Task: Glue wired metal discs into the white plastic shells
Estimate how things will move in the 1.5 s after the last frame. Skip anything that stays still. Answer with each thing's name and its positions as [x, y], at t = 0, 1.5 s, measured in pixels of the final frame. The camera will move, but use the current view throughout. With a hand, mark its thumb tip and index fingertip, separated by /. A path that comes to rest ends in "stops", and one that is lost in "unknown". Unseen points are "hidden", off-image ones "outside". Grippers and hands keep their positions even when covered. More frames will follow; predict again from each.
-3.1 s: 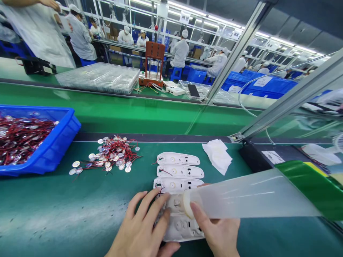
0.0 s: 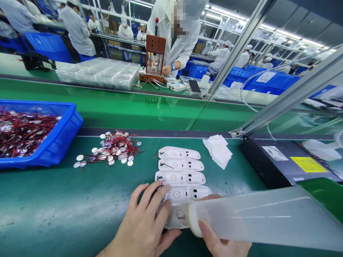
right hand: [200, 217]/[204, 198] [206, 208]/[215, 192]

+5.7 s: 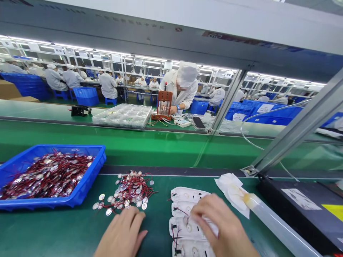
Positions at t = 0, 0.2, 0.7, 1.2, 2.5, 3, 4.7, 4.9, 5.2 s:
wired metal disc: [186, 221] [201, 192] [188, 196] stops
wired metal disc: hidden hidden [143, 212] [143, 210] [194, 220] [189, 210] stops
wired metal disc: hidden hidden hidden hidden hidden [133, 215] [188, 242] [195, 235] [190, 228]
left hand: [143, 226]/[143, 215] [137, 220]/[136, 217] [144, 216]/[143, 212] [142, 214]/[143, 214] [141, 225]/[144, 216] [134, 214]/[134, 212] unknown
right hand: [193, 194]/[197, 197] [204, 187]/[206, 193] [195, 193]/[193, 196] [193, 190]/[190, 194] [207, 214]/[206, 215] [199, 206]/[197, 212] [198, 239]/[195, 241] [208, 226]/[206, 233] [201, 223]/[197, 230]

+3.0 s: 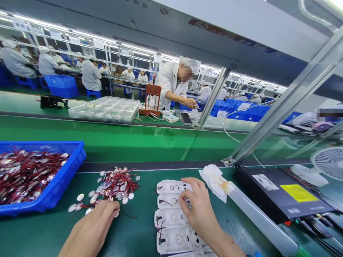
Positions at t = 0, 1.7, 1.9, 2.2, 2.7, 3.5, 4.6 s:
wired metal disc: [116, 213] [171, 231] [179, 223] [175, 218] stops
wired metal disc: hidden hidden hidden [117, 212] [119, 212] outside [179, 239]
right hand: [183, 196]/[182, 202] [181, 227]/[178, 229] [191, 214]/[189, 220] [185, 212]/[181, 218] [184, 211]/[176, 216] [177, 251]/[175, 253] [192, 231]/[184, 237]

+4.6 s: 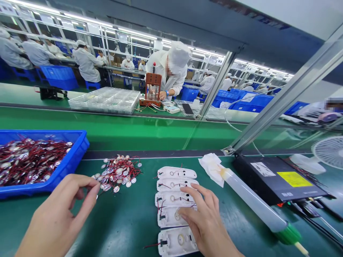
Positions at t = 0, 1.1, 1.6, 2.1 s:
wired metal disc: [98, 196] [175, 232] [183, 238] [184, 243]
right hand: [190, 209]/[182, 214] [178, 231]/[172, 237] [182, 242]/[187, 234] [195, 231]/[194, 242]

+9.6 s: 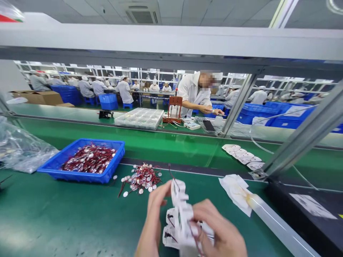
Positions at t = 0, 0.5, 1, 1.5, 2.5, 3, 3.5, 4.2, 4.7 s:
large glue syringe with green cap: [279, 227] [279, 227] [299, 233] outside outside outside outside [252, 175] [227, 178]
white plastic shell: [182, 211] [191, 193] [186, 198] [186, 198] [186, 198] [186, 198] [186, 198] [190, 201] [190, 202]
white plastic shell: [185, 232] [191, 204] [192, 208] [193, 212] stops
white tissue: [236, 191] [236, 191] [236, 191] [236, 191] [211, 170] [241, 187] [239, 182] stops
left hand: [178, 219]/[170, 185] [162, 234]/[164, 196] [247, 202]/[250, 195] [314, 222]/[319, 211] [213, 161]/[210, 164] [234, 172]/[230, 176] [226, 169]/[221, 168] [178, 189]/[180, 183] [181, 198]/[183, 190]
right hand: [193, 210]/[192, 214] [194, 195]/[194, 201] [247, 232]/[243, 234] unknown

